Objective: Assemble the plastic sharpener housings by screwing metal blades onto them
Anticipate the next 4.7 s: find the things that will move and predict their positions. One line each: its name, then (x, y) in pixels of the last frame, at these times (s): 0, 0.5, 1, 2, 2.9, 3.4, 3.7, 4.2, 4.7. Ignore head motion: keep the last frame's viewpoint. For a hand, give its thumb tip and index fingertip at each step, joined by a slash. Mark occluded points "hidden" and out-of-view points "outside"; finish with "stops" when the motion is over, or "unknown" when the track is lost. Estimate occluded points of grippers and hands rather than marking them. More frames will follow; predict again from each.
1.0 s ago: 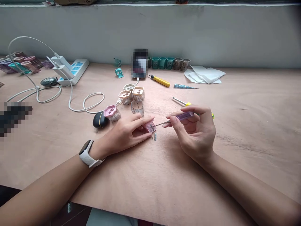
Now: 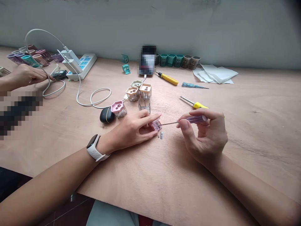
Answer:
pink sharpener housing: (157, 125) (156, 126) (156, 125) (156, 124) (153, 116) (154, 119) (153, 119) stops
clear plastic blade holder: (158, 126) (157, 126) (157, 126) (157, 125) (154, 117) (155, 120) (154, 119) stops
tiny metal screw: (159, 125) (159, 125) (159, 126) (159, 125) (158, 124) (158, 125) (158, 132) stops
left hand: (156, 131)/(163, 115) (156, 131)/(163, 115) (155, 130)/(163, 115) (155, 128)/(163, 115) (152, 122)/(157, 105) (154, 125)/(159, 111) (154, 125)/(155, 111) (153, 123)/(151, 114) (151, 120)/(149, 113)
right hand: (180, 123)/(189, 114) (183, 124)/(186, 111) (181, 126)/(185, 114) (180, 122)/(186, 115) (178, 121)/(182, 120) (176, 116)/(181, 121) (181, 113)/(185, 118) stops

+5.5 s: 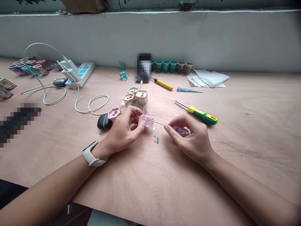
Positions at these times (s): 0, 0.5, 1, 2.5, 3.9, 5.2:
purple-handled screwdriver: (171, 127) (160, 128) (157, 129) (157, 133) (159, 132) (155, 135)
pink sharpener housing: (146, 122) (145, 123) (140, 124) (142, 130) (143, 129) (140, 127)
clear plastic blade holder: (148, 122) (146, 124) (144, 127) (142, 130) (143, 129) (139, 128)
left hand: (147, 123)/(144, 116) (144, 119)/(147, 114) (147, 117)/(145, 122) (146, 117)/(147, 128) (139, 109)/(144, 132) (135, 109)/(140, 129)
right hand: (167, 126)/(171, 126) (163, 130)/(165, 135) (162, 132)/(164, 139) (161, 138)/(164, 146) (163, 135)/(167, 145) (156, 137)/(158, 147)

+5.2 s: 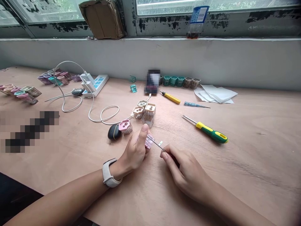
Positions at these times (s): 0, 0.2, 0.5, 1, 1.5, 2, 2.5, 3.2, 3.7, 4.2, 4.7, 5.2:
purple-handled screwdriver: (163, 150) (160, 148) (161, 149) (172, 136) (175, 135) (177, 135) (173, 139) (176, 138) (182, 130) (186, 130) (187, 132) (185, 132)
pink sharpener housing: (149, 141) (149, 143) (150, 145) (148, 142) (139, 133) (145, 136) (146, 137) (146, 137) (134, 131) stops
clear plastic blade holder: (149, 143) (149, 144) (150, 146) (151, 143) (152, 139) (153, 137) (162, 142) (167, 145) (170, 142) stops
left hand: (146, 124)/(149, 143) (147, 124)/(150, 142) (151, 125)/(150, 143) (150, 124)/(149, 140) (154, 131)/(146, 134) (155, 137)/(150, 132) (163, 140)/(153, 138) (157, 144)/(150, 130) (157, 149)/(156, 125) (174, 160)/(186, 163) (168, 138)/(174, 138) (165, 136)/(170, 135)
right hand: (164, 153)/(166, 163) (164, 150)/(171, 165) (165, 151)/(175, 169) (175, 138)/(185, 152) (176, 137)/(184, 152) (178, 137)/(182, 150) (167, 144)/(166, 144) (171, 141)/(174, 146) (185, 135)/(180, 133) (184, 133)/(186, 126) (183, 132)/(186, 132) (182, 132)/(184, 132)

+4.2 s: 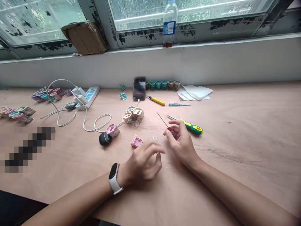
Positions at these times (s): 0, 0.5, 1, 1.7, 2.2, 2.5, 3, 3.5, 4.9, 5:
purple-handled screwdriver: (168, 128) (170, 129) (169, 130) (172, 123) (172, 131) (166, 140) (167, 140) (167, 141) (171, 141) (172, 140)
clear plastic blade holder: (155, 139) (155, 139) (155, 139) (154, 141) (150, 130) (151, 130) (154, 135) stops
small metal blade: (153, 152) (153, 152) (153, 152) (153, 152) (153, 152) (153, 152) (153, 152) (153, 152) (158, 156) (158, 155)
left hand: (158, 154)/(166, 154) (154, 137)/(158, 136) (151, 136)/(155, 134) (153, 141)/(158, 133) (152, 133)/(154, 127) (153, 133)/(154, 127) (156, 138)/(159, 133) (154, 138)/(159, 133) (160, 154)/(161, 135) (160, 153)/(161, 135)
right hand: (166, 130)/(168, 124) (166, 130)/(169, 130) (165, 130)/(168, 130) (168, 127)/(169, 121) (170, 128)/(171, 129) (164, 139)/(166, 139) (165, 135)/(166, 140) (165, 136)/(167, 140) (169, 133)/(171, 140) (170, 132)/(171, 139)

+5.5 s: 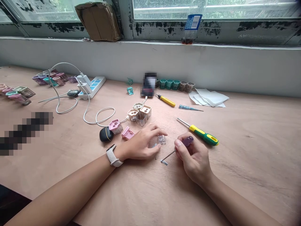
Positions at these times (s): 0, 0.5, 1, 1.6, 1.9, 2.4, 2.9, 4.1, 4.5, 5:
purple-handled screwdriver: (178, 148) (182, 142) (190, 133) (186, 138) stops
small metal blade: (164, 163) (163, 155) (164, 142) stops
left hand: (160, 145)/(169, 137) (158, 145)/(169, 136) (158, 144)/(169, 134) (158, 144)/(168, 134) (158, 144)/(167, 132) (158, 143)/(167, 132) (158, 141)/(166, 133) (162, 145)/(165, 143) (162, 146)/(164, 145) (162, 141)/(164, 141)
right hand: (176, 140)/(178, 147) (183, 131)/(184, 138) (193, 128)/(192, 132) (188, 133)/(187, 136) (189, 133)/(187, 136) (188, 134)/(187, 139) (188, 133)/(186, 138) stops

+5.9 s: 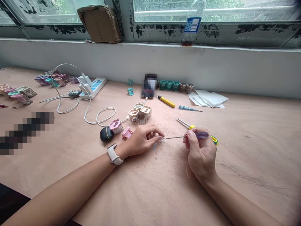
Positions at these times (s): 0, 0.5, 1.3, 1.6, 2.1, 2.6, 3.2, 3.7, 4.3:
purple-handled screwdriver: (187, 136) (186, 137) (183, 137) (181, 137) (181, 135) (181, 135) (184, 134) (181, 136) (180, 136)
left hand: (162, 137)/(164, 137) (161, 136)/(162, 136) (159, 135)/(163, 135) (158, 137)/(164, 135) (162, 145)/(165, 135) (162, 142)/(165, 136) stops
right hand: (189, 130)/(187, 135) (189, 131)/(187, 135) (186, 132)/(184, 135) (181, 133)/(181, 135) (180, 133)/(180, 134) (180, 133)/(181, 134) (184, 131)/(183, 132) (181, 133)/(181, 133) (179, 135)/(180, 135)

